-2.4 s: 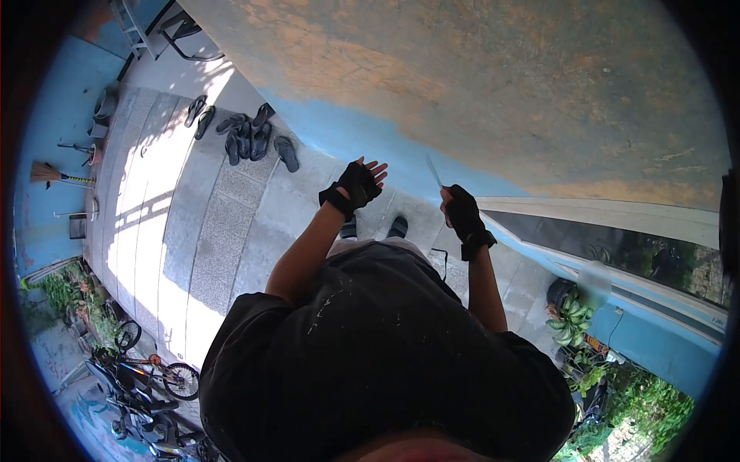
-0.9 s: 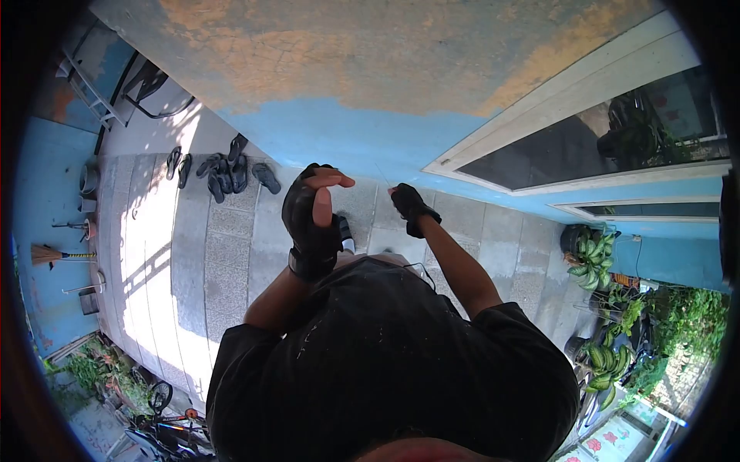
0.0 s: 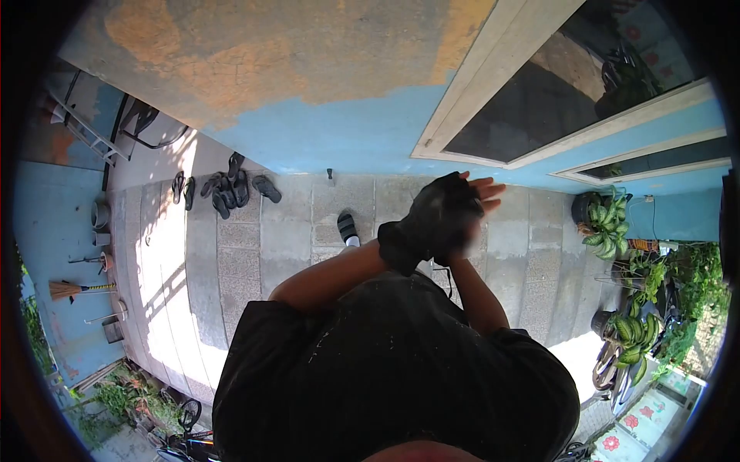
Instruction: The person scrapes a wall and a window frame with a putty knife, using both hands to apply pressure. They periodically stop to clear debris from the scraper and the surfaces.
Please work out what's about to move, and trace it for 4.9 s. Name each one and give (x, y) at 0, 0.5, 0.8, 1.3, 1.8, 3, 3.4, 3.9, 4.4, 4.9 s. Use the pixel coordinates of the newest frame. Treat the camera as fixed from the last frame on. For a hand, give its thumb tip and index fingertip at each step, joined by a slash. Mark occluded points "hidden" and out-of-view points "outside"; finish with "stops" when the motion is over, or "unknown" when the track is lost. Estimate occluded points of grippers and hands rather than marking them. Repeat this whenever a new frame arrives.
metal putty knife with wooden handle: (395, 146) (424, 122) (399, 103) (422, 90) (464, 86) (425, 95) (432, 93) (429, 95) (426, 95) (440, 96)
left hand: (454, 226)/(472, 204) (357, 127)/(381, 128) (372, 122)/(405, 141) (393, 143)/(406, 142) (421, 124)/(428, 126) (407, 93)/(440, 94) (413, 91)/(440, 100) (409, 92)/(435, 100) (410, 94)/(433, 102) (422, 94)/(447, 98)
right hand: (419, 214)/(419, 216) (416, 134)/(419, 139) (390, 113)/(395, 119) (417, 98)/(418, 110) (457, 105)/(464, 102) (435, 101)/(430, 110) (441, 101)/(434, 98) (435, 102)/(429, 101) (436, 104)/(431, 105) (448, 104)/(443, 104)

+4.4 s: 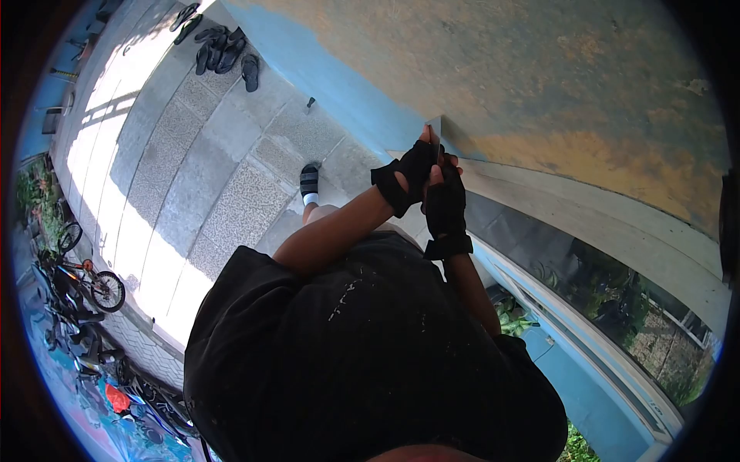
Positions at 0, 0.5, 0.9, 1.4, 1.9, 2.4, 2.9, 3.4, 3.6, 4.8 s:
metal putty knife with wooden handle: (438, 147) (451, 160) (453, 159) (457, 164) (469, 173) (455, 162) (445, 143) (463, 168) (447, 146) (440, 145)
left hand: (426, 129)/(438, 160) (437, 139)/(456, 167) (437, 138)/(451, 169) (446, 146)/(458, 176) (452, 151)/(479, 188) (439, 139)/(458, 171) (428, 129)/(458, 153) (443, 143)/(475, 179) (430, 130)/(465, 159) (425, 125)/(441, 156)
right hand: (436, 169)/(434, 160) (448, 179)/(446, 169) (448, 180)/(444, 170) (458, 189)/(455, 177) (471, 197)/(469, 184) (451, 184)/(447, 174) (450, 171)/(449, 159) (462, 191)/(457, 181) (454, 177)/(448, 168) (439, 170)/(435, 160)

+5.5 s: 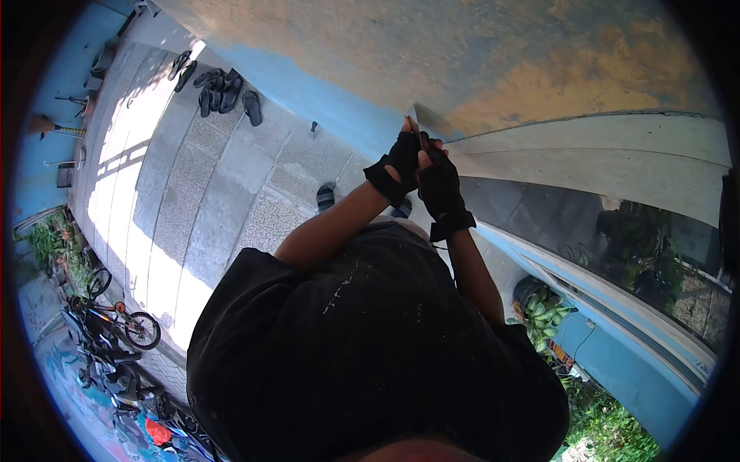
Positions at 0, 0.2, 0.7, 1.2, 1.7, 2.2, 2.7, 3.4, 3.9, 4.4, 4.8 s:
metal putty knife with wooden handle: (417, 129) (422, 130) (409, 124) (433, 138) (409, 121) (410, 124) (418, 129) (411, 125) (430, 152) (326, 116) (370, 157)
left hand: (403, 116)/(425, 140) (408, 119)/(426, 145) (397, 114)/(416, 139) (414, 123)/(435, 147) (392, 111)/(415, 134) (399, 113)/(416, 140) (403, 117)/(418, 144) (394, 111)/(417, 131) (376, 124)/(396, 138) (300, 129)/(307, 130) (304, 139)/(310, 140)
right hand: (423, 154)/(420, 145) (426, 152)/(421, 147) (415, 149)/(411, 144) (433, 160)/(429, 151) (412, 143)/(410, 137) (417, 150)/(414, 142) (416, 152)/(414, 145) (411, 143)/(410, 133) (429, 159)/(423, 159) (325, 127)/(331, 122) (361, 168)/(369, 159)

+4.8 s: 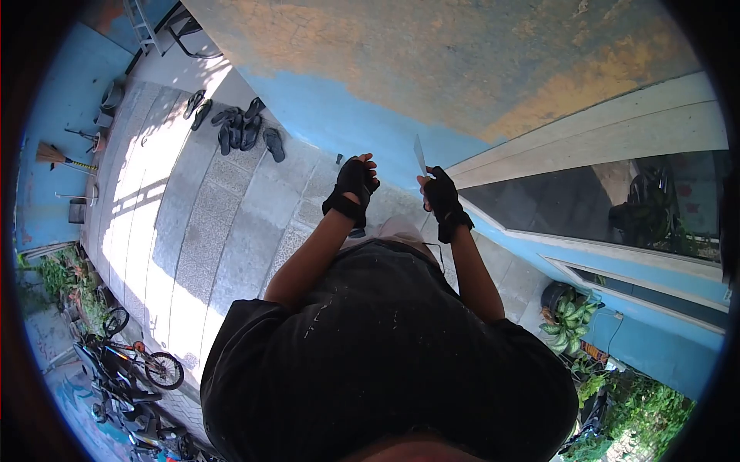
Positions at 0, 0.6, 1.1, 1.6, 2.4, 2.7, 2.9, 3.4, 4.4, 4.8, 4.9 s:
metal putty knife with wooden handle: (423, 169) (422, 174) (402, 164) (294, 139) (359, 150) (398, 154) (420, 157) (406, 149) (406, 173) (435, 179) (438, 176)
left hand: (362, 155)/(367, 156) (385, 182)/(384, 182) (368, 174)/(374, 174) (307, 150)/(309, 138) (365, 158)/(370, 144) (403, 165)/(405, 150) (413, 167)/(414, 151) (385, 155)/(397, 149) (425, 132)/(426, 156) (432, 132)/(448, 157) (433, 131)/(452, 155)
right hand: (418, 178)/(422, 171) (419, 190)/(421, 177) (396, 181)/(400, 169) (293, 163)/(300, 151) (354, 173)/(370, 154) (394, 173)/(412, 155) (410, 173)/(422, 157) (405, 149)/(396, 146) (408, 173)/(402, 166) (435, 183)/(430, 175) (433, 182)/(432, 175)

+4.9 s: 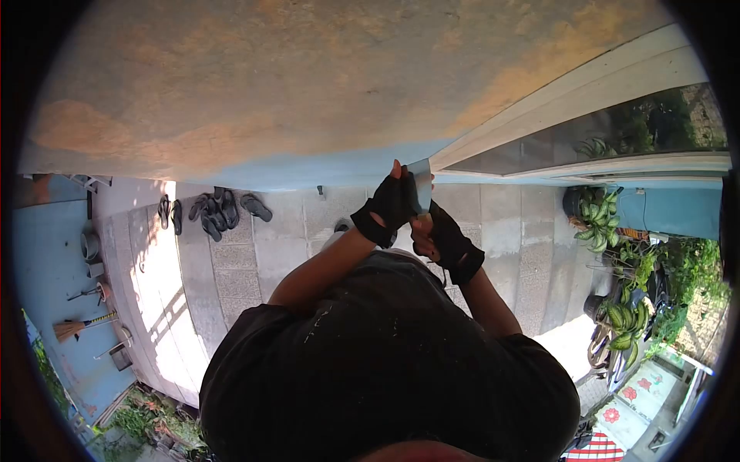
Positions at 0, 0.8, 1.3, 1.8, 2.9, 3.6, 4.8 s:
metal putty knife with wooden handle: (421, 206) (437, 153) (431, 148) (427, 149) (407, 148) (404, 148) (420, 152)
left hand: (393, 162)/(424, 172) (413, 144)/(442, 148) (412, 144)/(442, 150) (407, 148)/(430, 152) (397, 146)/(418, 154) (393, 148)/(415, 156) (406, 149)/(427, 157)
right hand: (420, 219)/(415, 209) (443, 176)/(434, 159) (445, 160)/(444, 176) (438, 165)/(442, 177) (424, 164)/(430, 174) (423, 164)/(429, 171) (435, 169)/(439, 176)

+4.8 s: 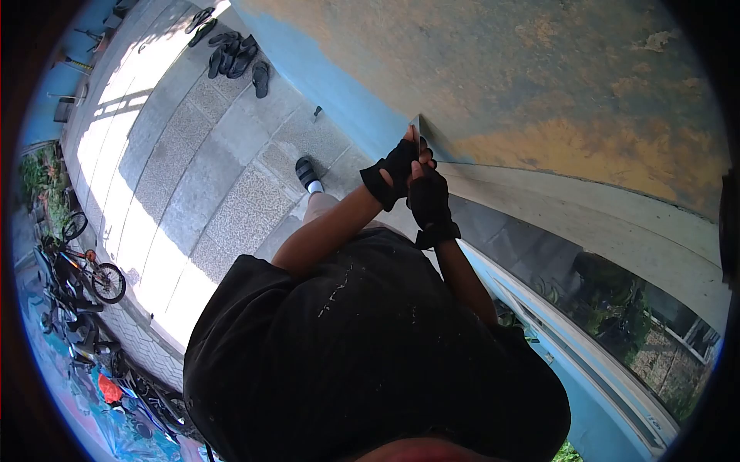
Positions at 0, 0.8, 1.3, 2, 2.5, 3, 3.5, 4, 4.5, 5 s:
metal putty knife with wooden handle: (417, 142) (417, 145) (428, 155) (406, 128) (416, 138) (428, 157) (442, 166) (414, 139) (381, 103) (415, 146)
left hand: (409, 129)/(418, 152) (413, 131)/(421, 156) (421, 139)/(426, 166) (400, 117)/(409, 141) (410, 128)/(419, 153) (422, 141)/(424, 167) (434, 151)/(439, 178) (404, 128)/(420, 149) (370, 97)/(388, 118) (363, 179)/(369, 161)
right hand: (415, 167)/(412, 177) (419, 169)/(415, 176) (423, 179)/(421, 182) (410, 155)/(406, 163) (420, 164)/(413, 177) (426, 180)/(419, 188) (441, 190)/(433, 197) (419, 165)/(413, 178) (385, 126)/(380, 138) (413, 157)/(406, 153)

